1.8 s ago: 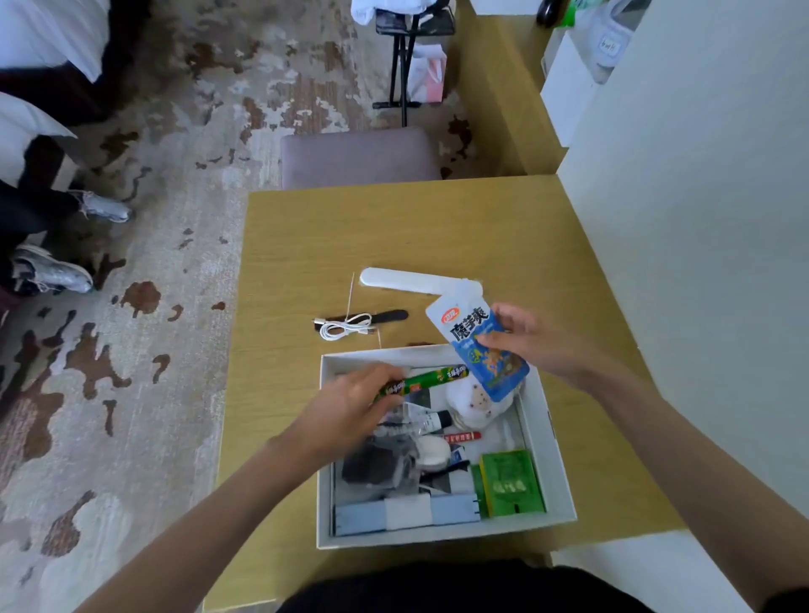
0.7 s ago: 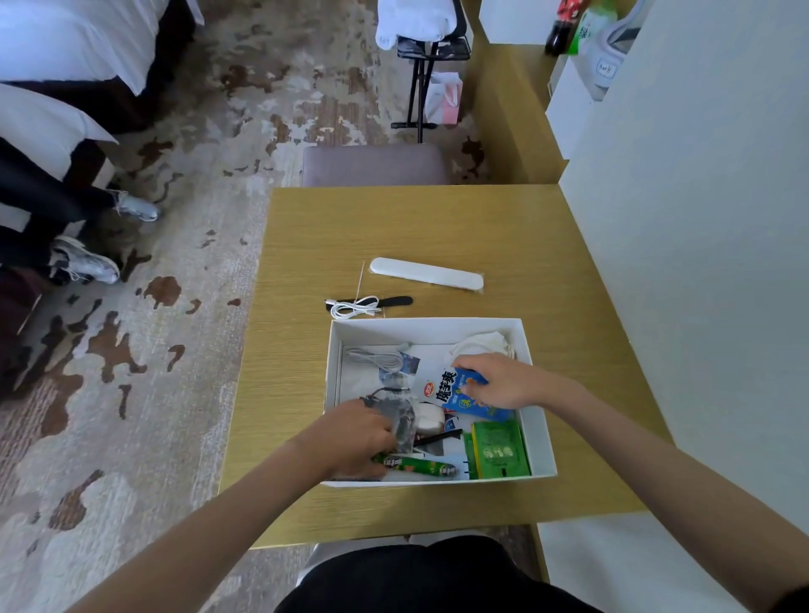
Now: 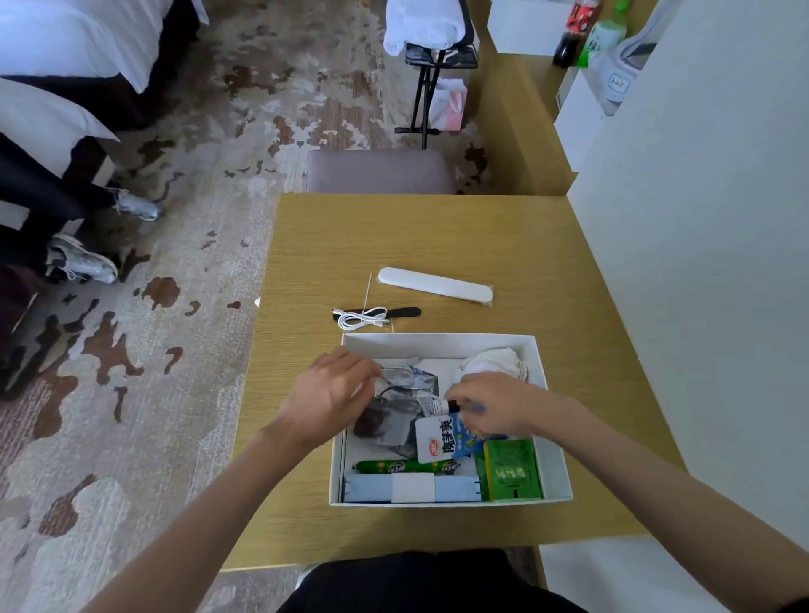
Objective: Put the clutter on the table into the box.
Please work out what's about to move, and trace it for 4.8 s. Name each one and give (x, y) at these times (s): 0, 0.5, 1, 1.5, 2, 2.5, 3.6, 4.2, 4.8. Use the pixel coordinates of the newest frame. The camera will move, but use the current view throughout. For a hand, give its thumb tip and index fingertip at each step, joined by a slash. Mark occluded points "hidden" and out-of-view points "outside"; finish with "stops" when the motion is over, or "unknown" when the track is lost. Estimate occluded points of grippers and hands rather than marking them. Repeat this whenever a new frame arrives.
small coiled white cable: (362, 319) (362, 319) (364, 319) (345, 289) (421, 381) hidden hidden (382, 373) (382, 373)
coiled white cable: hidden hidden (387, 347) (380, 332) (456, 301) (437, 362) (413, 374) stops
left hand: (372, 376)/(375, 376) (347, 311)/(351, 306) (362, 323)/(358, 313) (346, 296)/(342, 292) (402, 399)/(417, 375) (370, 383)/(396, 359) (387, 345)/(393, 342) (358, 290)/(365, 285) (370, 317)/(368, 306)
right hand: (461, 412)/(452, 411) (437, 300)/(426, 299) (376, 344)/(408, 339) (384, 332)/(399, 337) (464, 297)/(461, 308) (438, 366)/(443, 365) (437, 352)/(439, 348) (431, 291)/(426, 281) (440, 345)/(435, 334)

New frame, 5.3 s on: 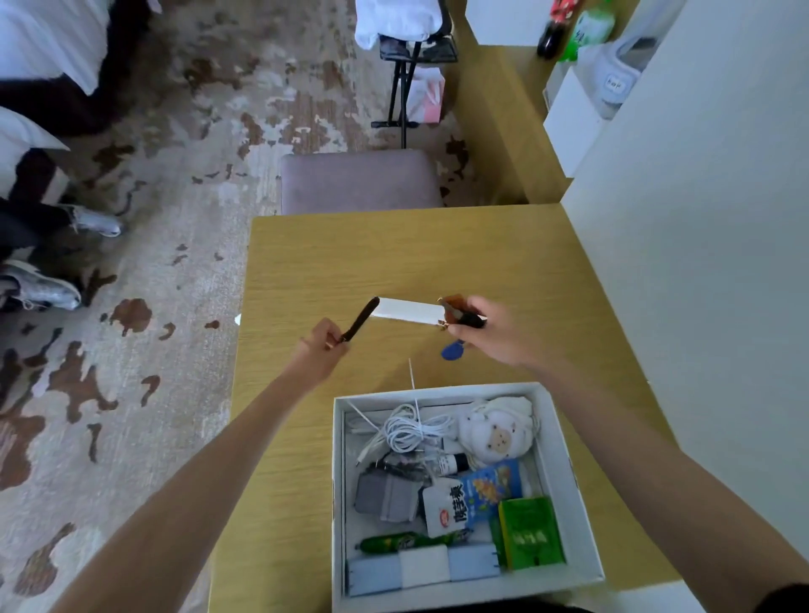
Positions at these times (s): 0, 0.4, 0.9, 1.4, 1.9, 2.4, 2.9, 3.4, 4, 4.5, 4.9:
black comb: (351, 329) (402, 370) (417, 464) (429, 516) (429, 545) stops
key bunch with brown and blue tags: (460, 320) (505, 373) (465, 446) (461, 456) stops
long white case: (427, 313) (427, 313) (427, 313) (427, 313) (427, 313) (427, 313) (427, 313) (424, 311) (472, 285) (508, 316) (534, 372)
white cardboard box: (460, 495) (460, 495) (460, 495) (460, 495) (460, 495) (460, 495) (460, 495) (460, 495) (460, 495) (460, 495) (439, 419)
left hand: (348, 344)/(339, 341) (388, 387)/(400, 377) (406, 477)/(419, 456) (425, 522)/(419, 510) (410, 533)/(418, 530) (406, 475)/(412, 468) (403, 361)/(411, 356) (383, 322)/(389, 316) (411, 404)/(407, 398) (395, 384)/(390, 380) (386, 328)/(378, 329)
right hand: (451, 328)/(448, 318) (493, 391)/(485, 373) (457, 460)/(450, 445) (472, 471)/(462, 476) (476, 519)/(470, 523) (467, 518)/(457, 509) (477, 367)/(468, 357) (454, 324)/(455, 306) (475, 310)/(470, 302) (508, 350)/(500, 333) (538, 407)/(523, 383)

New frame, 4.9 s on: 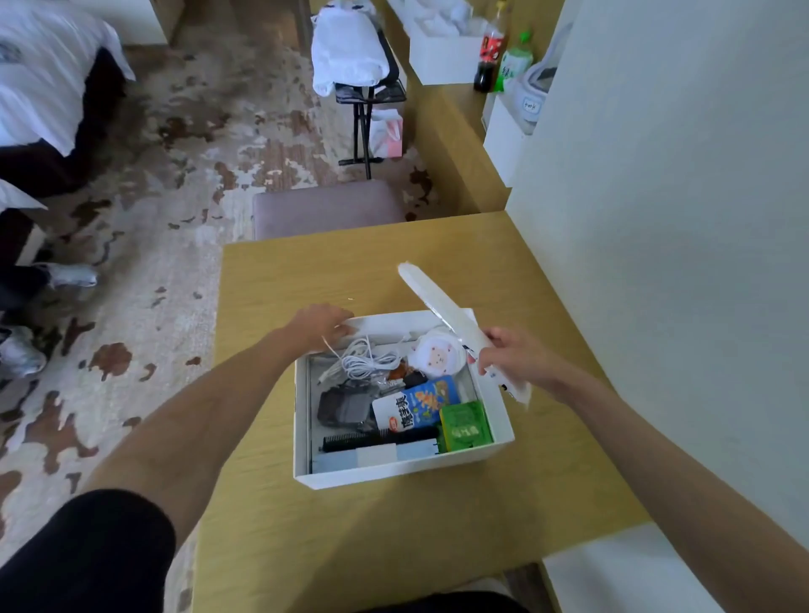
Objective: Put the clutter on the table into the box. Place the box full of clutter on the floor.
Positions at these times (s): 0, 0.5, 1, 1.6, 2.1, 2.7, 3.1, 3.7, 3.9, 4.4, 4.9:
long white case: (463, 331) (388, 392) (380, 427) outside stops
white cardboard box: (398, 396) (393, 382) (390, 379) (391, 380) (367, 391) outside outside hidden hidden hidden hidden
left hand: (347, 323)/(341, 326) (300, 355)/(289, 321) (308, 399)/(301, 387) (301, 394)/(295, 375) (266, 439)/(263, 436) outside outside unknown
right hand: (476, 366)/(464, 350) (439, 404)/(416, 386) (421, 426)/(400, 404) (471, 370)/(478, 386) (451, 367)/(461, 384) (45, 520)/(64, 533) outside unknown

